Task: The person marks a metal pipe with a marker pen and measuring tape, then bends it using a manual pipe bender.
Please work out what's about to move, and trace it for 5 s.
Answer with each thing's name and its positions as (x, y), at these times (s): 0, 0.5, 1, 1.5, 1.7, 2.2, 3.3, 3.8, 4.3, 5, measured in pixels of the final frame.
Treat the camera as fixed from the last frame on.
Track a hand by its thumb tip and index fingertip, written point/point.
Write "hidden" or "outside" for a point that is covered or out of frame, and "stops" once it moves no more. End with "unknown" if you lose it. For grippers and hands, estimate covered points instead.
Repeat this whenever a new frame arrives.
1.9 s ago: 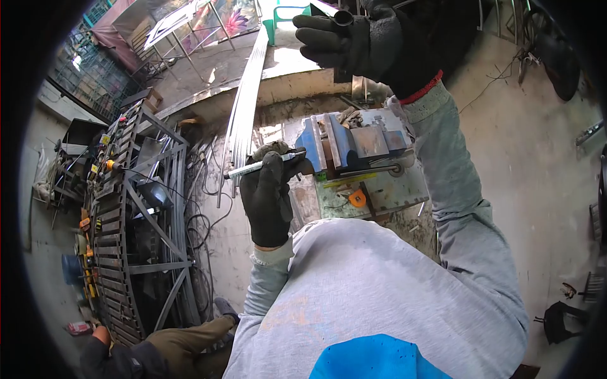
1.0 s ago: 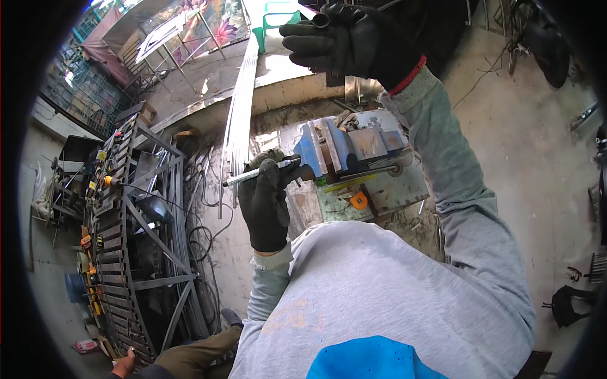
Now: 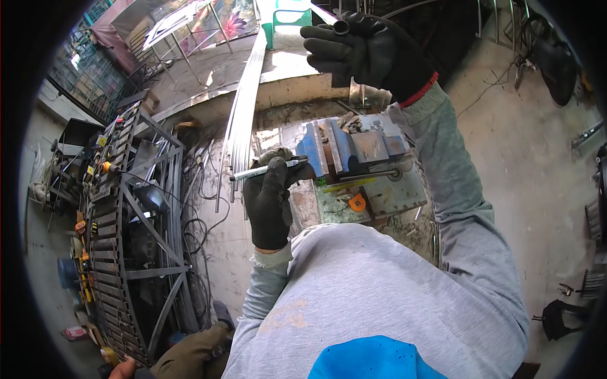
right hand: (349, 16)/(313, 26) (356, 17)/(328, 26) (352, 20)/(323, 30) (349, 21)/(319, 33) (349, 25)/(321, 39) (356, 17)/(319, 20) (353, 17)/(316, 24) (356, 17)/(318, 25) (355, 29)/(325, 42) (358, 27)/(331, 33)

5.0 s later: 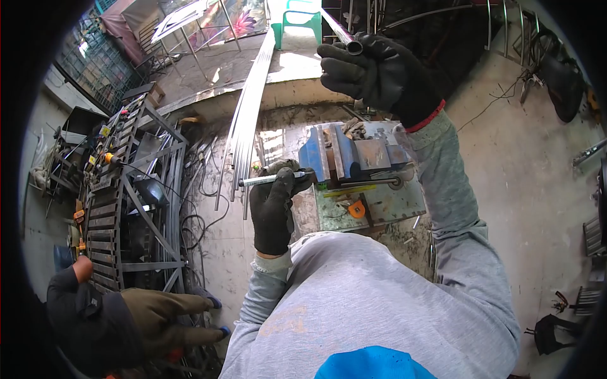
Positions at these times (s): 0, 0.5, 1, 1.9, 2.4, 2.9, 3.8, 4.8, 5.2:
long shiny metal pipe: (337, 28) (336, 33) (335, 42) (331, 88) (334, 88) (336, 88) (333, 83) (333, 118) (332, 138)
white marker pen: (274, 178) (277, 178) (276, 179) (279, 188) (281, 187) (285, 184) (280, 182) (273, 185) (279, 212)
left hand: (283, 173)/(292, 164) (288, 175)/(296, 166) (285, 176)/(294, 168) (288, 183)/(294, 174) (293, 184)/(297, 174) (296, 182)/(301, 171) (290, 178)/(296, 170) (289, 188)/(295, 178) (287, 204)/(291, 198)
right hand: (370, 37)/(342, 41) (366, 43)/(342, 54) (361, 55)/(330, 70) (347, 128)/(333, 137) (351, 124)/(333, 136) (356, 122)/(338, 133) (355, 127)/(336, 137) (340, 182)/(334, 186) (329, 199)/(325, 204)

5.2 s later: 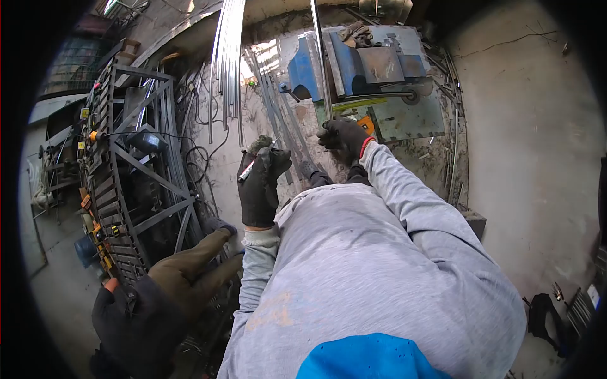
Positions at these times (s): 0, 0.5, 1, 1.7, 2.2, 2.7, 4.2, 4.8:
long shiny metal pipe: (321, 52) (344, 58) (344, 58) (344, 58) (344, 58) (344, 58) (316, 20) (314, 21)
white marker pen: (254, 163) (259, 180) (306, 165) (393, 125) (385, 139) (389, 129) hidden hidden
left hand: (261, 153)/(268, 141) (254, 175)/(265, 165) (308, 157)/(312, 160) (406, 119)/(403, 112) (402, 133)/(403, 128) (323, 156)/(317, 151) (300, 39)/(297, 46) (306, 54)/(296, 52)
right hand: (326, 123)/(322, 129) (354, 134)/(347, 139) (385, 118)/(387, 119) (418, 124)/(413, 113) (407, 139)/(402, 130) (402, 127)/(401, 129) (310, 11)/(310, 15) (310, 5)/(309, 8)

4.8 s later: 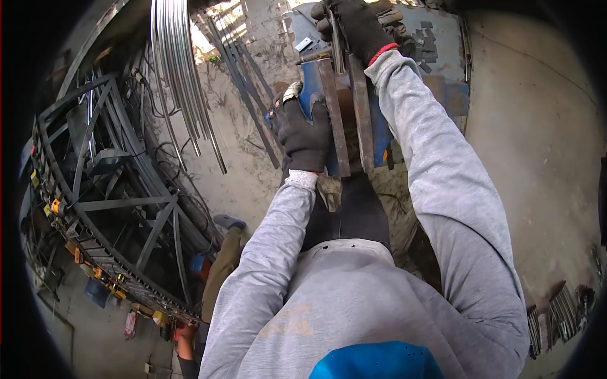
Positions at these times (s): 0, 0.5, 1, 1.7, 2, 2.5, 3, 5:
long shiny metal pipe: (335, 28) (339, 32) (341, 25) (343, 30) (355, 44) (397, 86) (381, 33) (381, 33)
right hand: outside outside outside outside (330, 14)/(328, 24) (362, 97)/(377, 85) (398, 159)/(409, 143) (413, 139)/(414, 141)

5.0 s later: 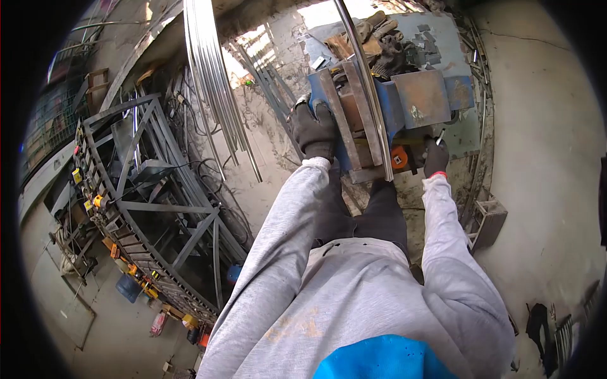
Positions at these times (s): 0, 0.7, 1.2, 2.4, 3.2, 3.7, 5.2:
white marker pen: (440, 138) (438, 219) (432, 262) (354, 250) (280, 273) (362, 275) (379, 256)
yellow measuring tape strip: hidden (377, 150) (392, 214) (369, 233) (429, 223) (413, 275) (428, 267)
left hand: (319, 103)/(306, 98) (391, 252)/(391, 219) (392, 270)/(398, 245) (366, 253)/(368, 244) (295, 284)/(318, 266) (373, 287)/(382, 262) (386, 266)/(382, 259)
right hand: (428, 138)/(429, 140) (420, 213)/(415, 215) (406, 260)/(405, 262) (377, 265)/(383, 261) (416, 246)/(414, 237) (431, 274)/(414, 268) (426, 270)/(417, 260)

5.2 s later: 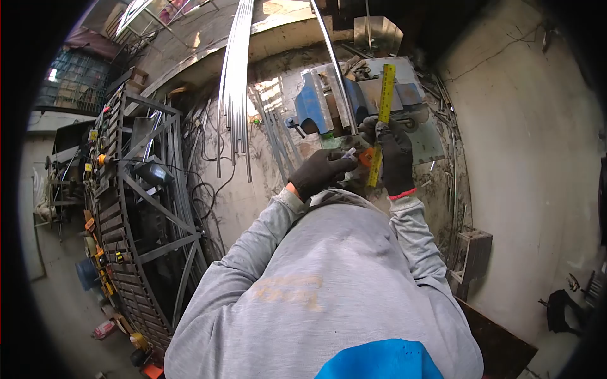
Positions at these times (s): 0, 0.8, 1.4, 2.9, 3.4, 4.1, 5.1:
white marker pen: (345, 154) (295, 158) hidden (170, 228) (175, 220) (241, 162) (321, 60)
yellow measuring tape strip: (382, 125) (330, 169) (228, 168) (186, 214) (194, 215) (275, 183) (325, 80)
left hand: (353, 163)/(350, 169) (299, 167)/(293, 159) (240, 195)/(250, 204) (174, 226)/(168, 212) (179, 219)/(182, 212) (248, 167)/(252, 157) (323, 66)/(325, 68)
right hand: (380, 125)/(370, 120) (346, 175)/(346, 170) (227, 163)/(225, 165) (199, 215)/(211, 217) (206, 219)/(216, 217) (300, 201)/(302, 192) (328, 93)/(334, 93)

